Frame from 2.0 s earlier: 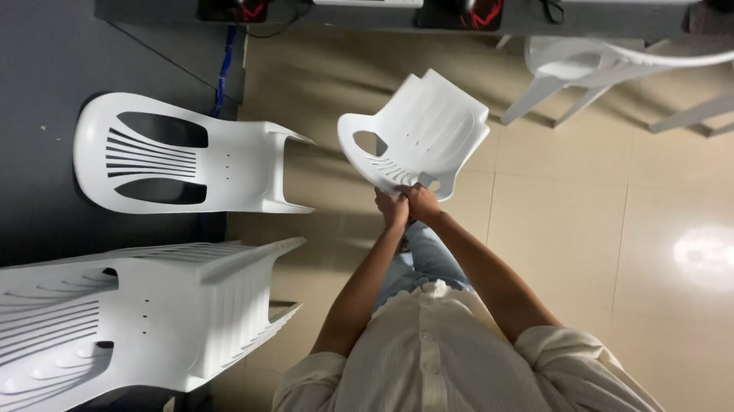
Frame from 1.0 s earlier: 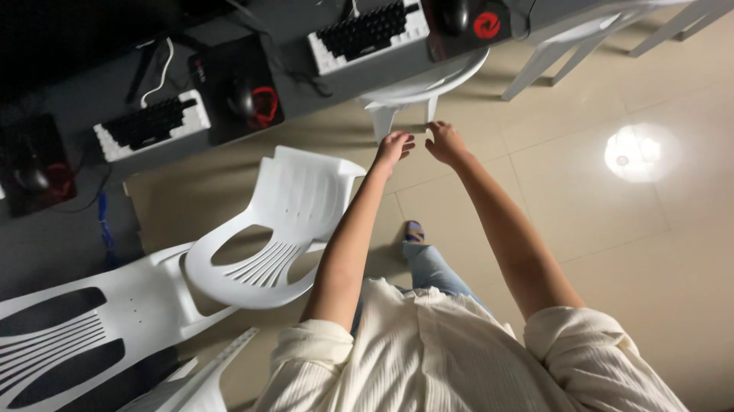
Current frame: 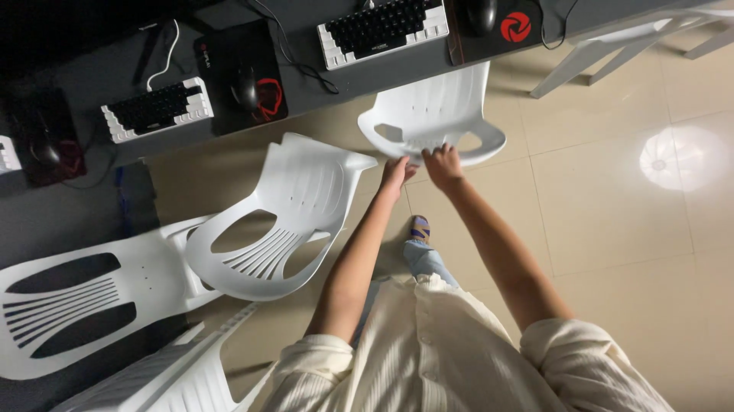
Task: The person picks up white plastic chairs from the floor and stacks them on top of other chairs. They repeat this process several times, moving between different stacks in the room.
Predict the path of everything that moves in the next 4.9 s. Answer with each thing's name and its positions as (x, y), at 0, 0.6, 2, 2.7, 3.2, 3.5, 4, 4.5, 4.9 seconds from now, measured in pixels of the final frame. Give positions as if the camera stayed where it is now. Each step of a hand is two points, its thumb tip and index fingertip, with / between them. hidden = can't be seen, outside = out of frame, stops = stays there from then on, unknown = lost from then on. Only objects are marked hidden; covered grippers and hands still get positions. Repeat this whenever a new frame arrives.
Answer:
white plastic chair: (431, 117) (447, 185) (397, 251) (440, 228) (429, 258) (401, 295) outside outside outside
left hand: (408, 156)/(412, 156) (380, 226)/(379, 219) (321, 296)/(321, 287) (427, 269)/(417, 257) (403, 272)/(403, 264) (364, 298)/(368, 286) outside/(247, 387) outside outside
right hand: (431, 160)/(429, 152) (413, 237)/(415, 222) (317, 301)/(311, 283) (437, 269)/(433, 262) (411, 272)/(415, 281) (377, 297)/(386, 301) (263, 399)/(286, 390) outside outside

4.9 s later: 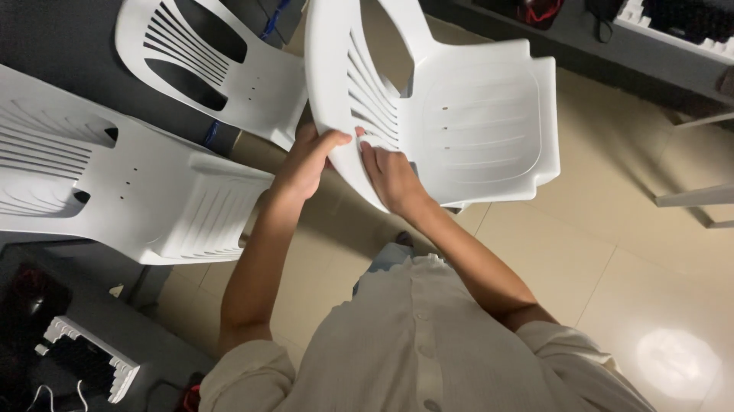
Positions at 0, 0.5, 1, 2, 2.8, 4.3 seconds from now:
white plastic chair: (420, 147) (420, 147) (420, 147) (402, 160) (400, 152) (228, 9)
white plastic chair: (434, 120) (383, 104) (399, 126) (381, 127) (368, 111) outside
left hand: (344, 135)/(357, 126) (322, 143)/(334, 128) (355, 163)/(363, 157) (352, 174)/(343, 172) (352, 159)/(345, 163) outside/(142, 5)
right hand: (362, 148)/(368, 166) (339, 152)/(344, 170) (368, 179)/(369, 172) (353, 115)/(361, 122) (367, 99)/(364, 105) outside

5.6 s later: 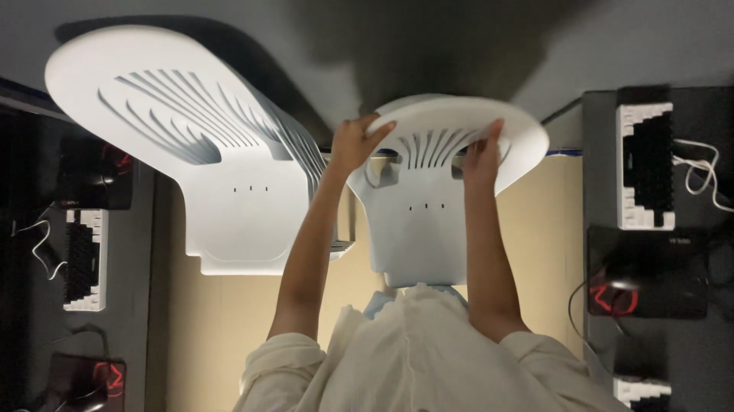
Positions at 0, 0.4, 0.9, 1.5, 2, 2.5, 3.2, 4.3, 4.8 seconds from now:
white plastic chair: (429, 192) (422, 163) (416, 151) (395, 154) stops
white plastic chair: (429, 185) (422, 167) (417, 158) (414, 158) outside stops
left hand: (393, 126)/(380, 121) (386, 110)/(376, 107) (375, 105)/(370, 95) (380, 114)/(370, 92) (372, 188)/(380, 175) (381, 240)/(395, 238) outside outside outside
right hand: (501, 126)/(483, 122) (481, 116)/(470, 113) (464, 109)/(466, 110) (435, 144)/(440, 138) (421, 200)/(430, 191) (419, 304)/(431, 298) outside outside outside

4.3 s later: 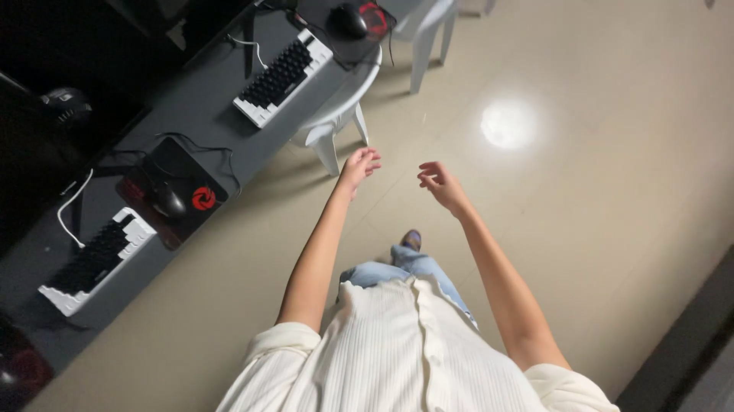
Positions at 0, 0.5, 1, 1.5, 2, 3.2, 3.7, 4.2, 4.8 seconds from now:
white plastic chair: (338, 109) (338, 109) (324, 145) (333, 152) (353, 173) (391, 202) stops
white plastic chair: (430, 29) (430, 29) (430, 29) (430, 29) (430, 29) (430, 29) (435, 17) (431, 34) (448, 56)
left hand: (371, 151)/(377, 149) (334, 124)/(340, 122) (324, 130)/(330, 127) (354, 159)/(351, 163) (387, 209)/(383, 219) (458, 54)/(451, 54) outside/(451, 2) (444, 25)/(449, 31) (454, 82)/(451, 82)
right hand: (422, 176)/(421, 168) (361, 111)/(352, 97) (350, 101)/(335, 100) (383, 127)/(366, 130) (426, 157)/(405, 166) (480, 20)/(470, 7) outside (482, 0)/(471, 2) (506, 72)/(480, 65)

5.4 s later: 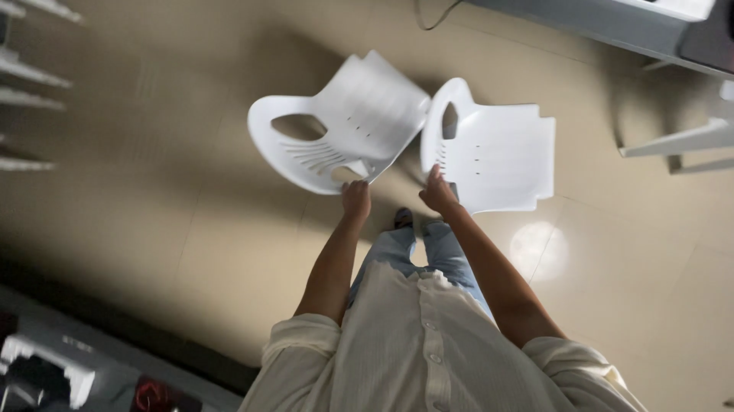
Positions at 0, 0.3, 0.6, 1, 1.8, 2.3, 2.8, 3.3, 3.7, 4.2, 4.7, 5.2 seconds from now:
white plastic chair: (344, 128) (333, 127) (297, 130) (313, 171) stops
white plastic chair: (482, 154) (482, 155) (457, 168) (473, 159) (501, 172) (483, 149) (426, 142) (390, 137) (422, 137) (425, 123) (370, 144) (378, 163)
left hand: (368, 187)/(367, 184) (346, 189)/(348, 190) (283, 194)/(280, 193) (403, 178)/(404, 177) (475, 191)/(474, 188) (432, 179)/(439, 179) (360, 176)/(375, 171) (308, 158)/(317, 157) (339, 154)/(358, 147) (314, 143)/(325, 135) (297, 170)/(303, 160) (328, 204)/(323, 199)
right hand: (422, 192)/(434, 166) (433, 181)/(445, 146) (408, 188)/(424, 155) (420, 190)/(432, 186) (479, 198)/(472, 200) (455, 197)/(436, 202) (385, 189)/(381, 217) (334, 174)/(339, 200) (368, 172)/(367, 200) (347, 157)/(351, 188) (313, 188)/(310, 185) (337, 212)/(337, 202)

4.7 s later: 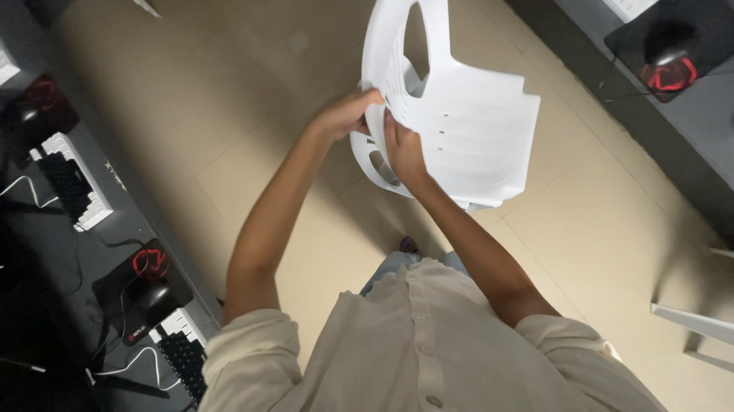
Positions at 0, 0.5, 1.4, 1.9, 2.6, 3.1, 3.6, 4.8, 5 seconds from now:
white plastic chair: (384, 162) (384, 162) (412, 170) (428, 176) (394, 131) outside outside outside outside
white plastic chair: (447, 126) (433, 157) (439, 195) (439, 196) (425, 171) (364, 93) (338, 55) outside outside
left hand: (383, 96)/(390, 96) (374, 161)/(371, 156) (403, 221)/(395, 212) (378, 219)/(383, 216) (367, 204)/(366, 190) (292, 124)/(294, 96) (239, 87)/(244, 50) outside outside
right hand: (389, 117)/(385, 117) (379, 171)/(382, 165) (391, 144)/(390, 152) (396, 140)/(398, 149) (441, 118)/(427, 119) (452, 20)/(404, 20) outside outside outside

